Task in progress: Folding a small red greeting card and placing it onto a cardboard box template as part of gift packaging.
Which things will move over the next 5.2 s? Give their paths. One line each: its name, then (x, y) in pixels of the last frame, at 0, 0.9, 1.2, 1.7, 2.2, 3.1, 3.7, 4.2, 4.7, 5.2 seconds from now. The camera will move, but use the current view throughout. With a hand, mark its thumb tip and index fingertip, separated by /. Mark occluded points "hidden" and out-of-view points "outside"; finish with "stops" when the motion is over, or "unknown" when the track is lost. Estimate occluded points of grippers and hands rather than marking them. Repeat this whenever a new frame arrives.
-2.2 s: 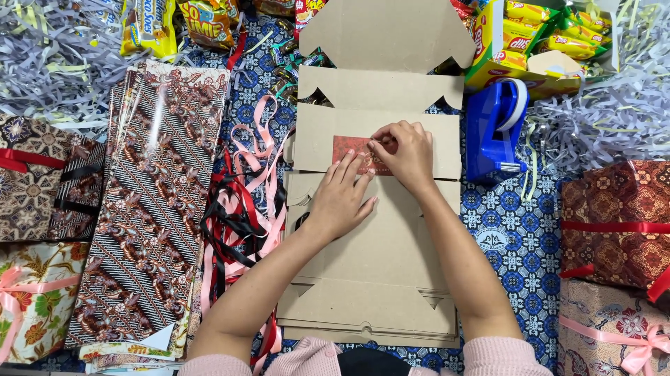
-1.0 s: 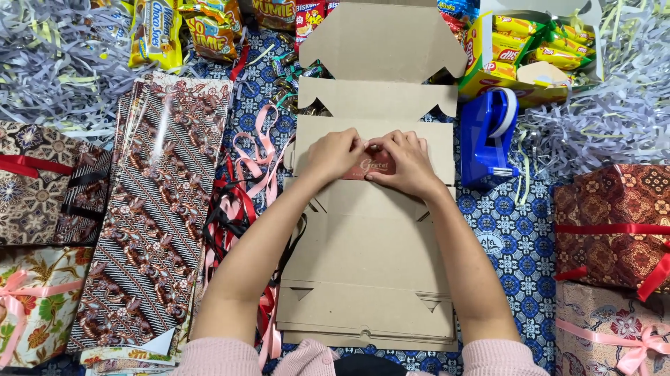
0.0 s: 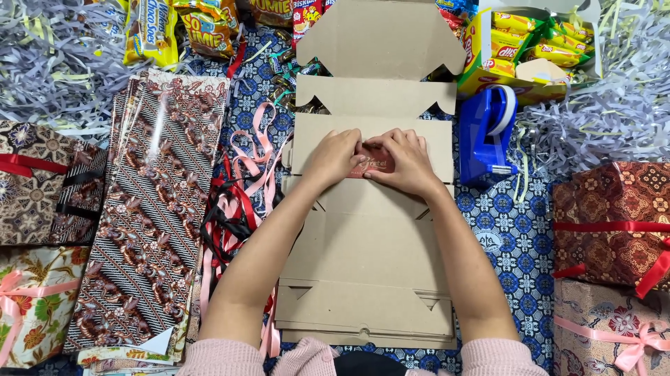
left hand: (360, 158)/(356, 151) (358, 176)/(356, 156) (356, 172)/(350, 144) (351, 150)/(343, 140) (351, 159)/(343, 144) (352, 179)/(346, 162) (343, 143)/(338, 139) (345, 153)/(339, 145) (344, 163)/(338, 149) (344, 175)/(339, 152)

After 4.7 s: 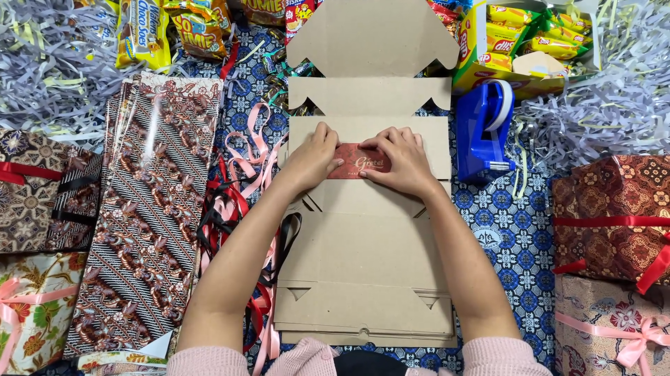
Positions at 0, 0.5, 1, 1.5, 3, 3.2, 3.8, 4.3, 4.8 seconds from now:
left hand: (340, 162)/(334, 148) (340, 174)/(334, 152) (340, 179)/(334, 154) (328, 142)/(322, 138) (328, 161)/(322, 160) (328, 164)/(324, 161) (329, 176)/(325, 162) (333, 183)/(327, 156) (305, 164)/(285, 138)

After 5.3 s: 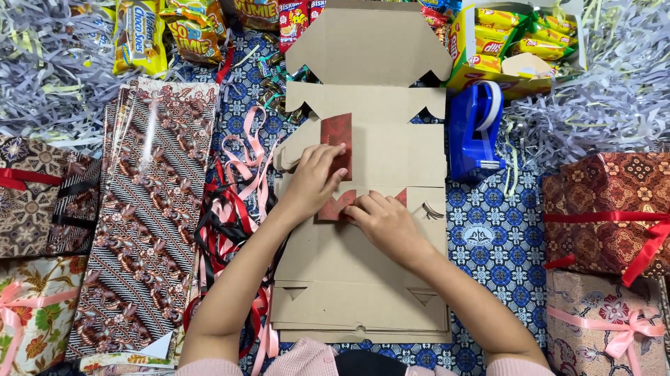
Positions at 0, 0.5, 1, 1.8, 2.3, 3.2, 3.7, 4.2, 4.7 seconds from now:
red and brown foldable card template: (362, 163) (359, 153) stops
left hand: (343, 170)/(343, 146) (336, 170)/(341, 146) (326, 123)/(327, 121) (324, 135)/(326, 130) (324, 145)/(329, 131) (324, 161)/(328, 135) (324, 168)/(327, 135) (325, 177)/(327, 133) (324, 180)/(328, 133)
right hand: (354, 217)/(352, 212) (350, 183)/(343, 168) stops

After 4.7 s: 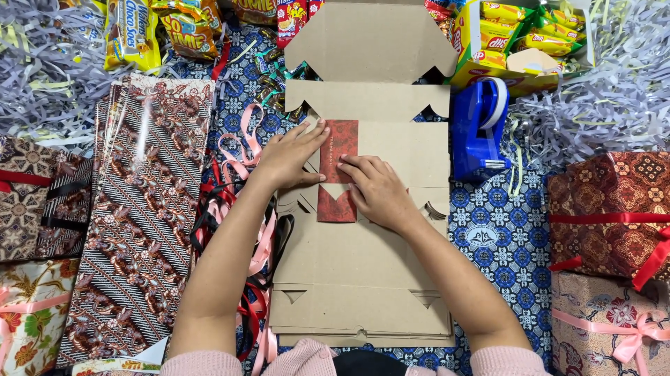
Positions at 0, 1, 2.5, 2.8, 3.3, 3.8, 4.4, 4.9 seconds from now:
left hand: (323, 181)/(327, 132) (335, 180)/(331, 141) (330, 172)/(317, 175) (323, 167)/(315, 178) (345, 197)/(326, 172) (335, 187)/(326, 186) (325, 176)/(327, 190) (342, 192)/(329, 181)

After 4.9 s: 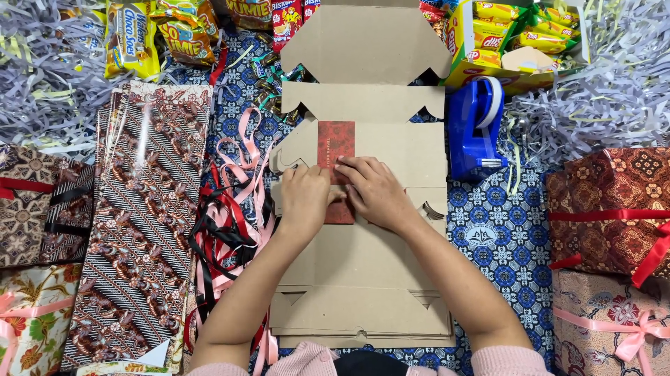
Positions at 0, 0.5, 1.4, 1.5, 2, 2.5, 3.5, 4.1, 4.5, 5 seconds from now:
red and brown foldable card template: (354, 151) (353, 151) (360, 158) (360, 159) (361, 158) (361, 151) (368, 153) stops
left hand: (339, 194)/(326, 183) (364, 187)/(349, 165) (375, 203)/(351, 157) (375, 202)/(352, 156) (375, 203)/(352, 157) (373, 203)/(370, 163) stops
right hand: (349, 188)/(338, 170) (374, 180)/(350, 153) (413, 165)/(422, 142) (414, 166)/(423, 142) (407, 156)/(411, 127) (384, 164)/(372, 142) (400, 151)/(395, 132) (398, 167)/(403, 139) (410, 181)/(403, 159) (414, 196)/(406, 181)

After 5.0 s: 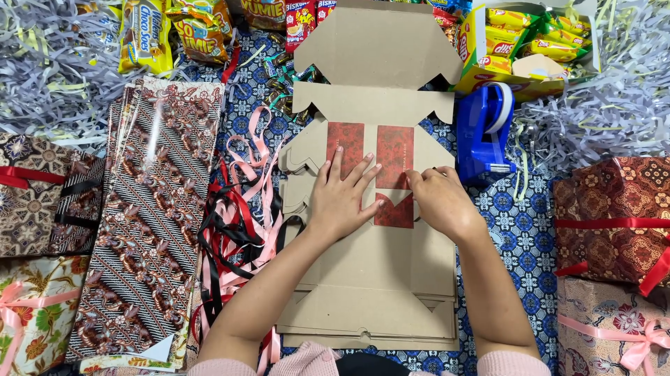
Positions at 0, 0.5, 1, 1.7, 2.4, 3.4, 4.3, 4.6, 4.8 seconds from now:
right hand: (423, 198)/(415, 183) (417, 201)/(417, 194) (409, 154)/(406, 133) (405, 154)/(404, 138) (405, 165)/(405, 151) (404, 188)/(407, 148) (403, 176)/(406, 148) (403, 166)/(407, 148) (405, 160)/(407, 148)

